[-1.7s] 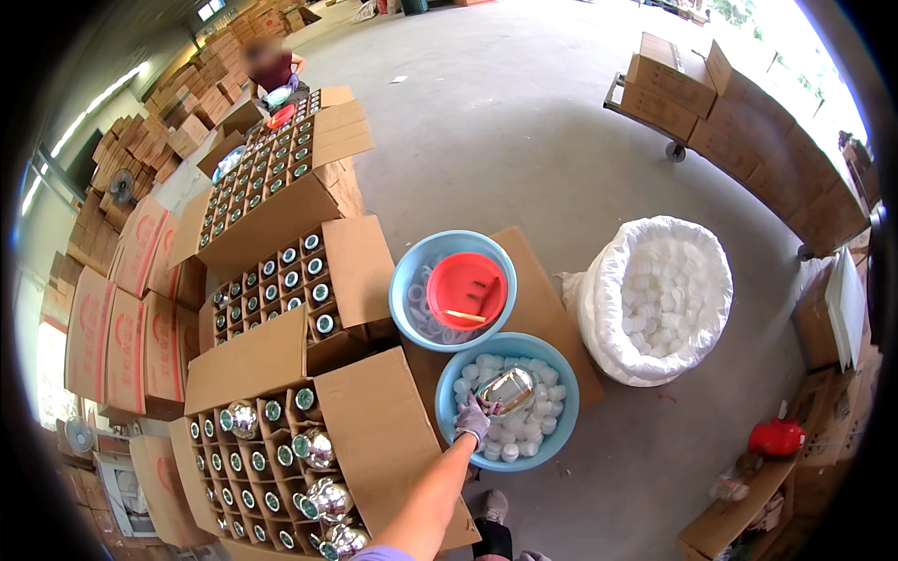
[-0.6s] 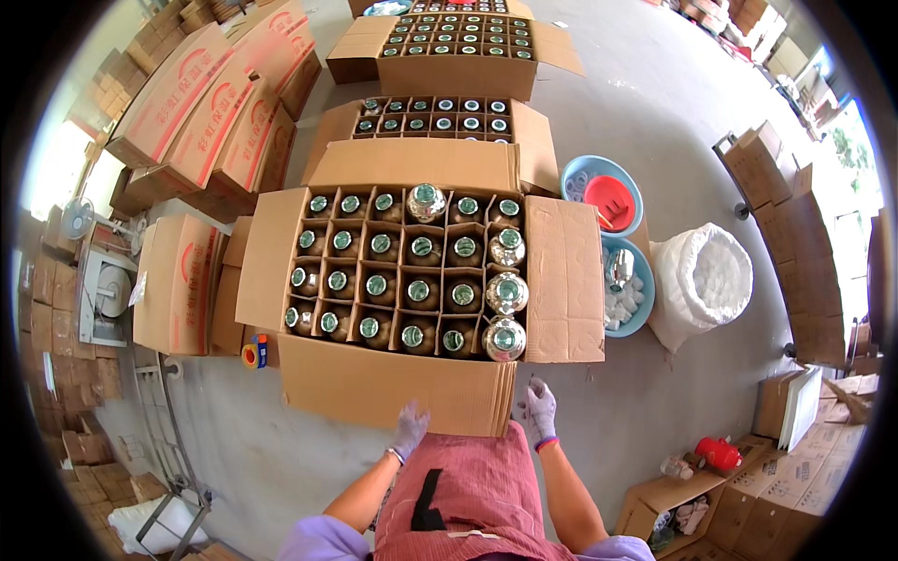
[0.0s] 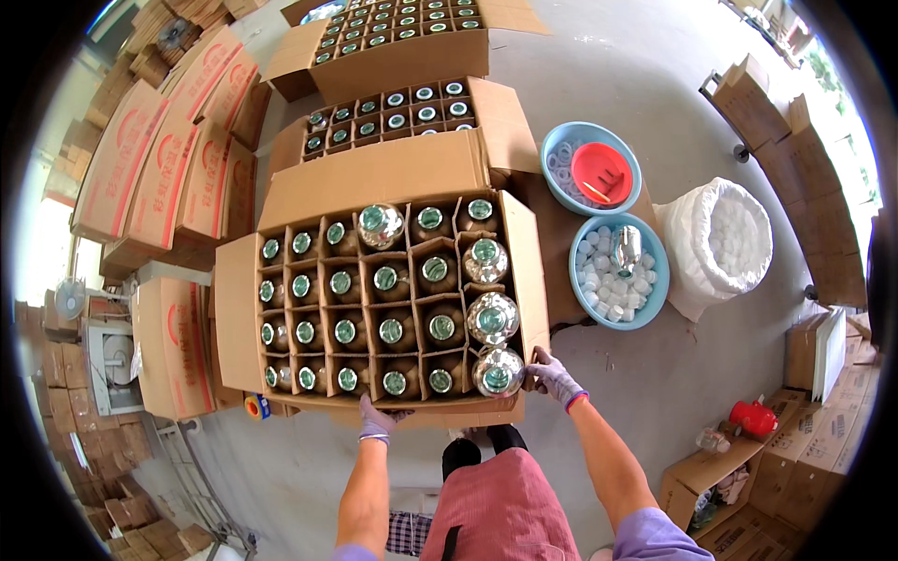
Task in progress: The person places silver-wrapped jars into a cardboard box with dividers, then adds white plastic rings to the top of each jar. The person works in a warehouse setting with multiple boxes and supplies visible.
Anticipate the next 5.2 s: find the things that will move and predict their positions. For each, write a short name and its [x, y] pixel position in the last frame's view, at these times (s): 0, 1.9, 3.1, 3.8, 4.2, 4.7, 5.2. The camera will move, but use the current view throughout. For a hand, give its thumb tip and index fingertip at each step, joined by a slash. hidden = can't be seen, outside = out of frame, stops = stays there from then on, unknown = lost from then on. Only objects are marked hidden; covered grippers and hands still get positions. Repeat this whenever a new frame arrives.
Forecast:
open cardboard box of jars with dividers: [386, 297] [381, 299] [389, 284] [404, 272] [412, 264] [374, 270] [368, 289]
left hand: [363, 387]/[384, 382] [335, 382]/[349, 375] [335, 374]/[346, 369] [402, 417]/[406, 419] [531, 375]/[530, 369] [508, 331]/[509, 330] [528, 348]/[525, 342]
right hand: [525, 366]/[532, 346] [553, 311]/[556, 310] [539, 317]/[543, 324] [530, 341]/[532, 328] [513, 339]/[509, 326] [572, 397]/[569, 392] [566, 476]/[563, 482]

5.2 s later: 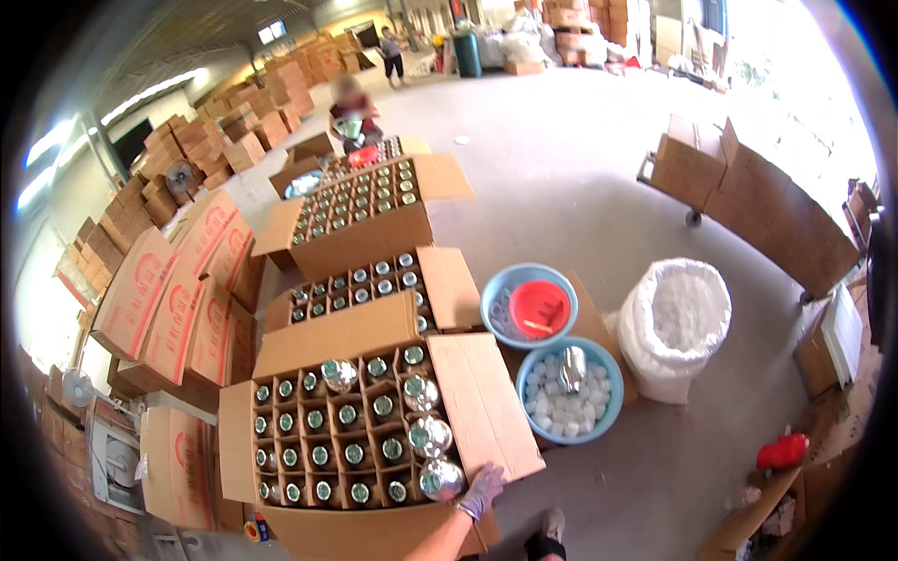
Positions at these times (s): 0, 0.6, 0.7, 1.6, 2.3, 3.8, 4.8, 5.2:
silver glass jar: [571, 369] [571, 369] [571, 369] [571, 369] [593, 393] stops
closed brown cardboard box: [586, 320] [586, 320] [586, 320] [554, 334] [564, 368] [602, 345] stops
blue basin of white caps: [570, 390] [570, 390] [570, 390] [570, 390] [586, 417] stops
blue basin of plastic rings: [529, 304] [529, 304] [529, 304] [529, 304] [546, 331] [538, 327] stops
red plastic bowl with tools: [539, 309] [539, 309] [539, 309] [539, 309] [557, 326] stops
left hand: [495, 467]/[498, 464] [481, 468]/[471, 461] [483, 464]/[471, 458] [496, 423]/[498, 426] [516, 468]/[517, 470] [605, 534]/[599, 526] [614, 516]/[610, 513] [621, 521]/[619, 520]
right hand: outside [601, 551]/[594, 549] [608, 536]/[602, 534] [649, 377]/[650, 369] [660, 407]/[656, 408] [613, 513]/[605, 503] [593, 409]/[587, 409] [555, 367]/[551, 361]

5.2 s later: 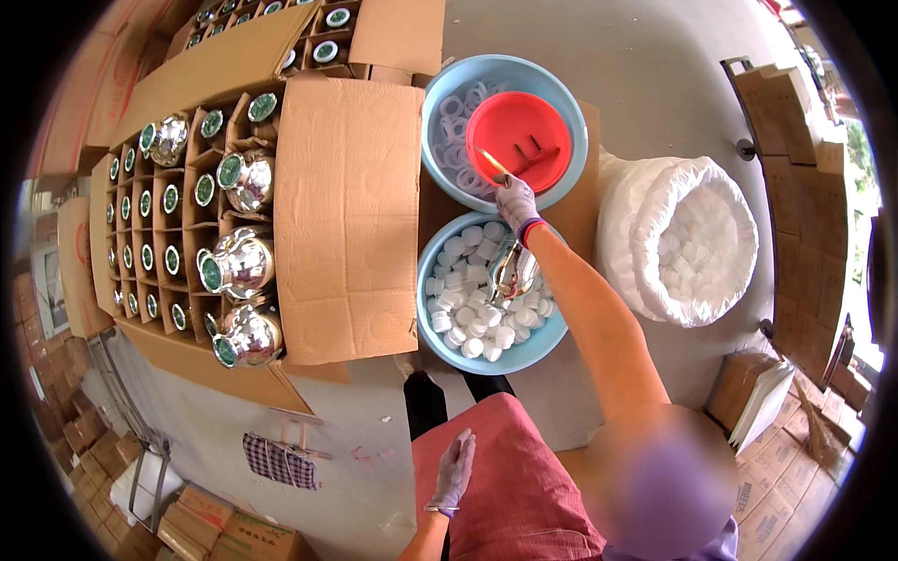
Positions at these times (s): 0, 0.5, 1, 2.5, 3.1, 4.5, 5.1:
red plastic bowl with tools: [518, 143] [522, 135] [440, 252] [128, 238] [128, 238] [128, 238] [142, 229]
bunch of white plastic rings: hidden hidden hidden hidden [511, 167] [452, 167] [208, 253]
left hand: [470, 442]/[470, 433] [486, 422]/[485, 411] [455, 300]/[458, 283] [190, 334]/[182, 326] [205, 377]/[217, 367] [268, 339]/[245, 348] [153, 272]/[161, 270]
right hand: [496, 190]/[496, 178] [525, 187]/[526, 185] [533, 323]/[526, 308] [577, 279]/[578, 265] [512, 193]/[518, 160] [483, 201]/[498, 159] [223, 273]/[212, 238]

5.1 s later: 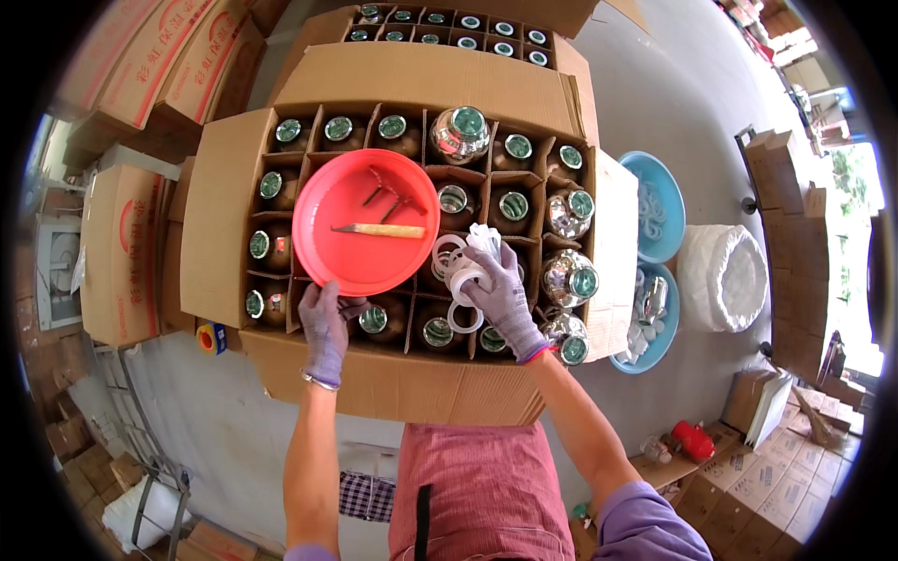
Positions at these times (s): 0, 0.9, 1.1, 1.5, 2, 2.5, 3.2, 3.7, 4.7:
red plastic bowl with tools: [366, 222] [262, 195] stops
bunch of white plastic rings: [469, 266] [476, 262] [472, 262] [459, 243] [467, 249] [465, 237] [471, 244] stops
white plastic ring: hidden hidden [383, 238] [378, 256] stops
white plastic ring: hidden hidden hidden hidden hidden [409, 282] [403, 310] [396, 340] [376, 376]
white plastic ring: hidden hidden hidden hidden hidden hidden [435, 301] [434, 335] [390, 370]
left hand: [333, 280]/[342, 280] [423, 257]/[422, 249] [394, 263]/[389, 250] [374, 283]/[375, 262] [423, 283]/[426, 251] [402, 293]/[398, 293] [377, 298]/[394, 316] [380, 339]/[398, 347] [365, 386]/[383, 386]
right hand: [473, 289]/[471, 252] [491, 275]/[489, 236] [486, 272]/[483, 238] [474, 253]/[461, 224] [491, 269]/[481, 245] [475, 254]/[462, 198] [444, 310]/[441, 294] [434, 345]/[430, 332] [395, 389]/[399, 391]

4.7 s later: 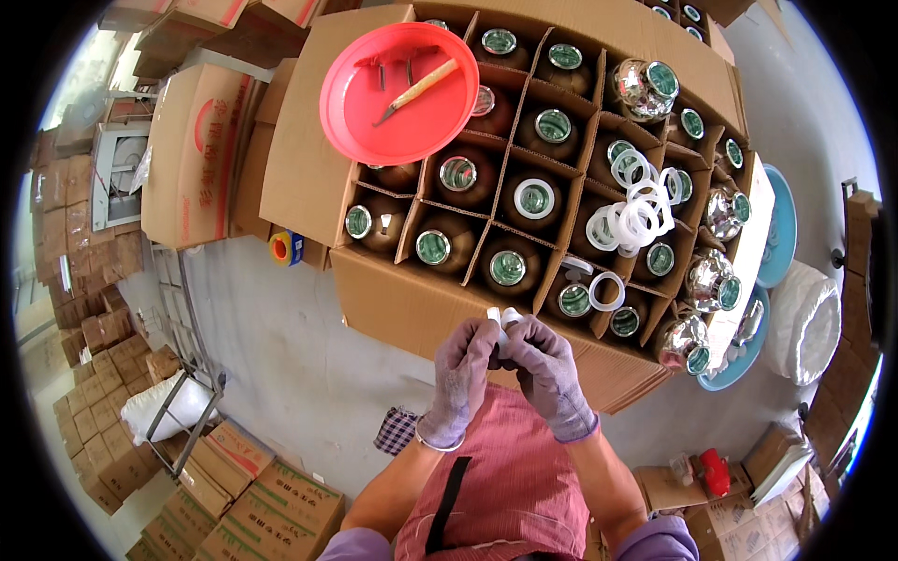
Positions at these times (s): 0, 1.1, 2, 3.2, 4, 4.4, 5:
white plastic ring: [495, 325] hidden hidden [438, 250] stops
white plastic ring: [512, 323] [498, 270] [505, 264] [504, 278] stops
white plastic ring: hidden hidden hidden hidden [373, 254] [362, 232] [361, 224]
white plastic ring: [577, 264] [577, 264] [577, 264] [577, 264] [587, 264] [546, 285] [542, 269]
left hand: [485, 336]/[497, 337] outside outside [442, 270]/[427, 235] [367, 299]/[370, 281] [369, 254]/[367, 238] [373, 249]/[366, 229]
right hand: [514, 345]/[515, 347] [500, 281]/[500, 270] [525, 288]/[525, 270] [505, 345]/[498, 287] [596, 272]/[601, 262] [563, 291]/[567, 283] [560, 274]/[563, 268]

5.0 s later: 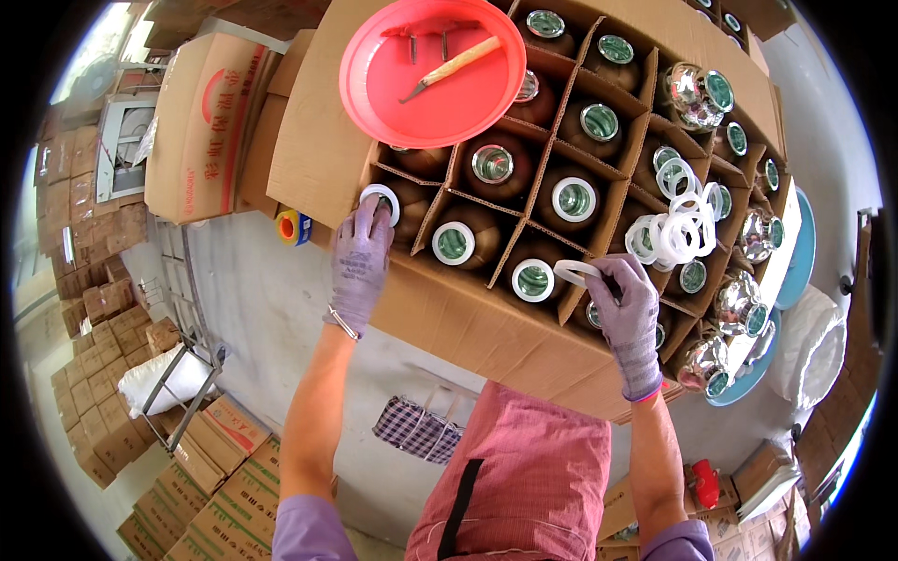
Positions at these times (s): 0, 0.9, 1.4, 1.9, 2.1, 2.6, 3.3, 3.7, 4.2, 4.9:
white plastic ring: [379, 205] [378, 209] [393, 214] [394, 207] [395, 205] [398, 200] [402, 192] [402, 192] [402, 192] hidden
white plastic ring: [577, 272] [563, 295] [585, 257] [573, 187] [555, 161] [491, 165] [502, 143] [502, 143] [502, 143] hidden
white plastic ring: hidden hidden hidden hidden hidden hidden hidden [712, 210] [741, 192] [743, 203]
white plastic ring: hidden hidden hidden hidden hidden hidden hidden [652, 175] [654, 194] [664, 48]
left hand: [389, 231]/[383, 210] [374, 233]/[376, 214] [394, 237]/[394, 191] [405, 227]/[411, 196] [412, 217]/[411, 193] [420, 215]/[410, 185] [605, 218]/[609, 191] [649, 173]/[646, 164] [651, 190]/[647, 179] [655, 66]/[658, 48]
right hand: [591, 276]/[594, 270] [573, 298]/[576, 288] [601, 258]/[596, 262] [580, 205]/[584, 193] [562, 182]/[565, 164] [514, 193]/[504, 172] [672, 257]/[689, 237] [719, 227]/[719, 219] [753, 189]/[751, 187] [748, 202]/[750, 183]

